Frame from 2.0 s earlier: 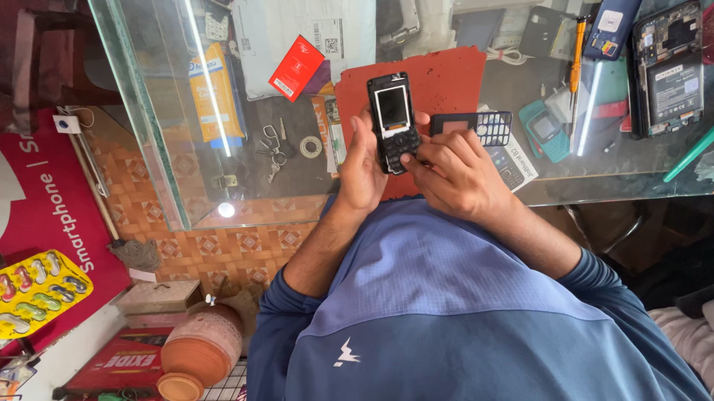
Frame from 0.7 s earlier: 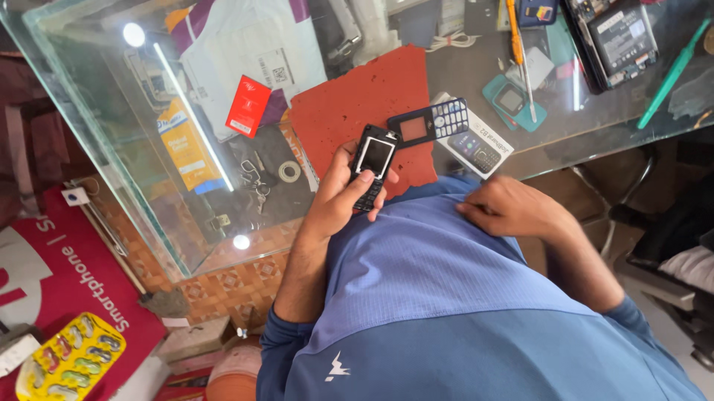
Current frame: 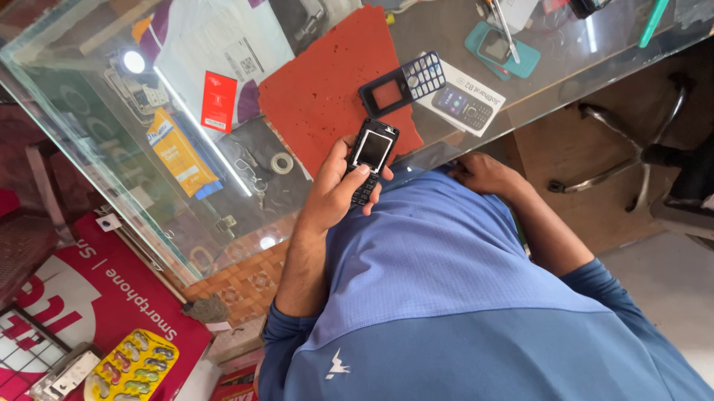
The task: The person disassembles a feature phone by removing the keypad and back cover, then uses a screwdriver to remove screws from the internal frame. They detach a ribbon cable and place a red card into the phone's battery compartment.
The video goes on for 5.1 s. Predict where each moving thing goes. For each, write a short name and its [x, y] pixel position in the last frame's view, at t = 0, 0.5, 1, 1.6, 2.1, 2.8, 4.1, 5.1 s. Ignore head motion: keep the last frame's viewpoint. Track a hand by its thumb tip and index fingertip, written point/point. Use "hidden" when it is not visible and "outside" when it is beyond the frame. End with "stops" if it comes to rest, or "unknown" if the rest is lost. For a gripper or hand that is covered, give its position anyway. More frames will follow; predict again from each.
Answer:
black feature phone body: [369, 162] [365, 170] [413, 179] [412, 182] [414, 185] [336, 167] [309, 156] [335, 116]
dark blue phone front cover: [403, 85] [403, 85] [403, 85] [403, 85] [403, 85] [403, 85] [403, 85] [331, 114]
left hand: [364, 165]/[372, 140] [364, 173]/[367, 151] [408, 195]/[416, 169] [406, 195]/[416, 173] [394, 170]/[416, 173] [300, 159]/[337, 150] [269, 154]/[324, 131] [299, 114]/[350, 84]
right hand: [453, 176]/[448, 161] [488, 168]/[493, 160] [422, 190]/[420, 154] [432, 192]/[424, 161] [424, 192]/[425, 164] [504, 198]/[512, 175] [507, 173]/[498, 170] [340, 167]/[340, 93]

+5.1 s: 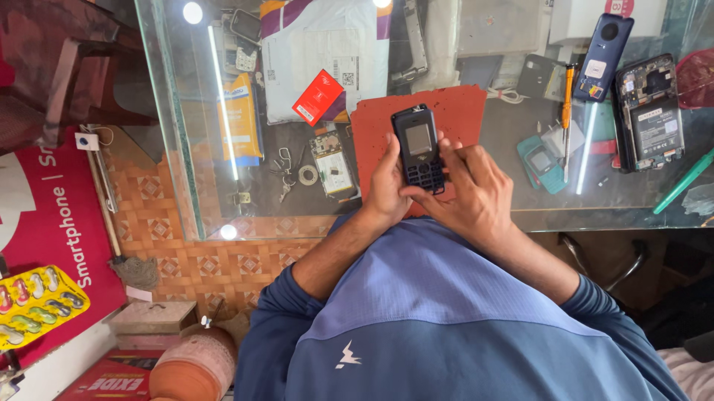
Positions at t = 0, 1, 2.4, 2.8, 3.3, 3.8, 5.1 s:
black feature phone body: [418, 151] [419, 173] [444, 194] [452, 207] [456, 209] [458, 209] [445, 158]
dark blue phone front cover: [418, 148] [417, 174] [448, 190] [456, 203] [462, 204] [464, 204] [448, 156]
left hand: [384, 135]/[436, 132] [407, 150]/[437, 167] [443, 204]/[448, 178] [446, 213]/[443, 198] [446, 242]/[435, 196] [446, 224]/[447, 199] [437, 184]/[435, 171]
right hand: [405, 193]/[442, 137] [412, 233]/[427, 131] [458, 190]/[466, 174] [453, 219]/[465, 187] [464, 210]/[481, 190] [480, 213]/[492, 198] [455, 181]/[454, 174]

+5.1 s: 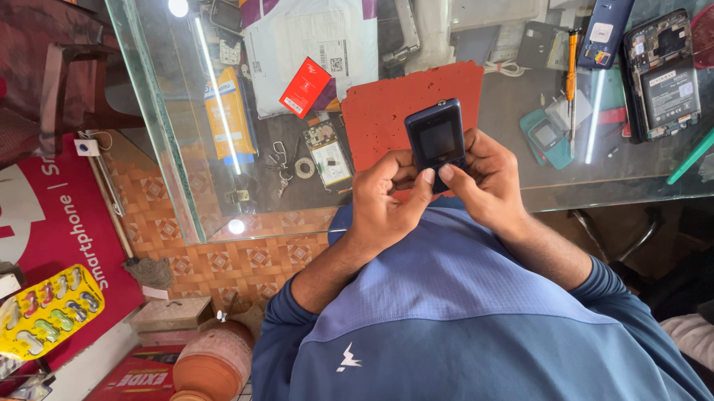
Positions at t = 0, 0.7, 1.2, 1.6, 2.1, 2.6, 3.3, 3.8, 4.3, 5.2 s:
black feature phone body: [437, 146] [435, 135] [433, 128] [429, 138] [435, 182] [437, 178] [449, 138] [445, 145] [435, 149] [426, 143]
dark blue phone front cover: [437, 146] [435, 135] [433, 128] [429, 138] [436, 181] [437, 178] [449, 139] [445, 146] [438, 150] hidden
left hand: [430, 174]/[426, 161] [429, 170]/[427, 144] [432, 181]/[425, 140] [419, 168]/[428, 156] [447, 210]/[437, 185] [449, 215]/[443, 201] [427, 195]/[425, 196] [424, 195]/[420, 193] [424, 179]/[423, 181] [432, 168]/[429, 128]
right hand: [450, 169]/[448, 161] [456, 167]/[442, 149] [454, 174]/[441, 139] [426, 194]/[431, 160] [440, 200]/[454, 178] [443, 211]/[464, 199] [439, 186]/[455, 197] [454, 191]/[456, 162] [443, 178]/[439, 177] [559, 104]/[570, 101]

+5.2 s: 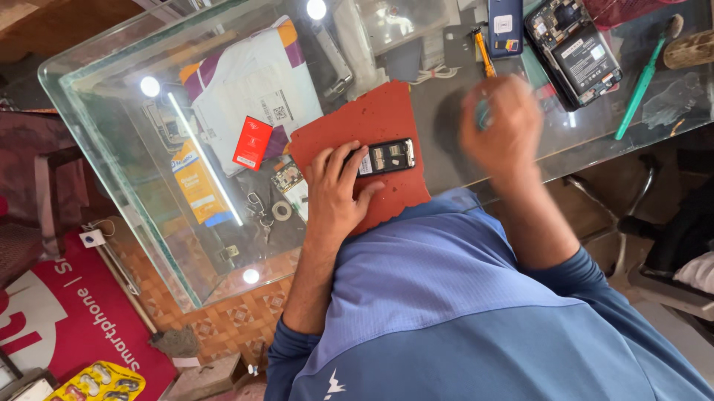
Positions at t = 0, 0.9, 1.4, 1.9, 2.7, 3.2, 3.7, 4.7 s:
blue phone back cover with white sticker: [505, 22] [431, 55] [402, 82] [418, 78] [426, 68] [402, 84] stops
orange screwdriver: [485, 56] [485, 56] [485, 56] [485, 56] [472, 107] [402, 175] [379, 187] [332, 177]
metal tweezers: hidden [526, 88] [504, 68] [479, 98] [515, 106] stops
left hand: [381, 184]/[364, 149] [356, 193]/[337, 157] [377, 187]/[358, 153] [397, 84]/[400, 80] [406, 78]/[408, 70] [358, 194]/[328, 184] [360, 195]/[329, 185] [320, 196]/[306, 174]
right hand: [473, 95]/[479, 91] [440, 92]/[449, 64] [432, 113]/[428, 83] [513, 100]/[507, 96] [469, 120]/[480, 105] [394, 184]/[425, 167] [375, 194]/[400, 180] [340, 180]/[333, 174]

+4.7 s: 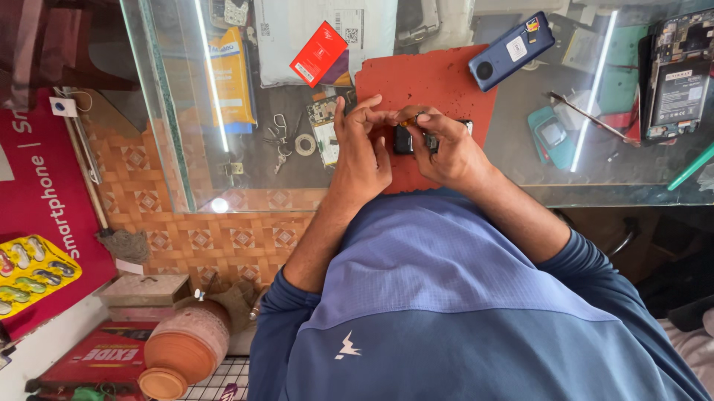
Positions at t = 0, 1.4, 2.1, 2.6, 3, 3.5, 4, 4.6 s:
black feature phone body: [431, 136] [433, 132] [433, 131] [428, 116] stops
orange screwdriver: [411, 123] [406, 117] [409, 115] [640, 9] [632, 12] [546, 29] [521, 63] [457, 167]
left hand: [377, 140]/[380, 109] [408, 151]/[375, 112] [409, 150]/[379, 110] [428, 138]/[397, 94] [420, 126]/[403, 102] [411, 124]/[401, 105] [423, 137]/[417, 126] [431, 183]/[428, 173]
right hand: [413, 130]/[423, 118] [399, 138]/[419, 120] [400, 127]/[409, 118] [587, 26]/[652, 19] [576, 33]/[643, 21] [529, 41]/[536, 39] [509, 82]/[518, 81] [433, 174]/[448, 173]

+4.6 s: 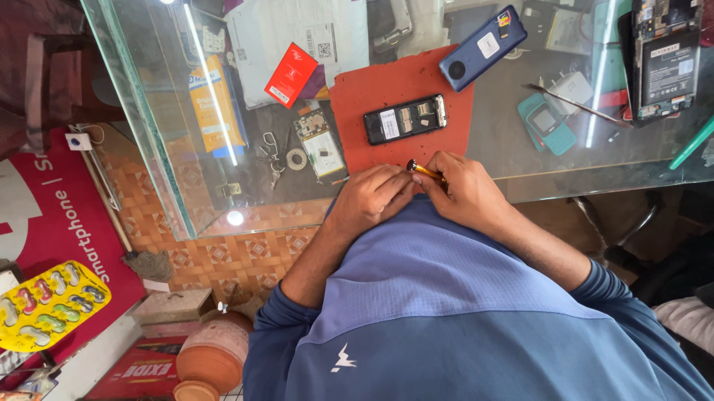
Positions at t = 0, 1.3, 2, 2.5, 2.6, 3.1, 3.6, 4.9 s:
orange screwdriver: [428, 173] [462, 171] [444, 163] [426, 99] [426, 99] [429, 125] [424, 129] [424, 133]
left hand: [413, 187]/[409, 177] [413, 175]/[410, 169] [414, 165]/[407, 151] [394, 120]/[403, 102] [391, 120]/[400, 102] [390, 149]/[403, 132] [403, 141]/[396, 116] [404, 139]/[403, 117]
right hand: [415, 177]/[430, 175] [445, 177]/[491, 171] [436, 163]/[467, 164] [427, 105]/[442, 97] [427, 105]/[442, 97] [427, 134]/[445, 126] [416, 141]/[439, 126] [407, 136]/[435, 126]

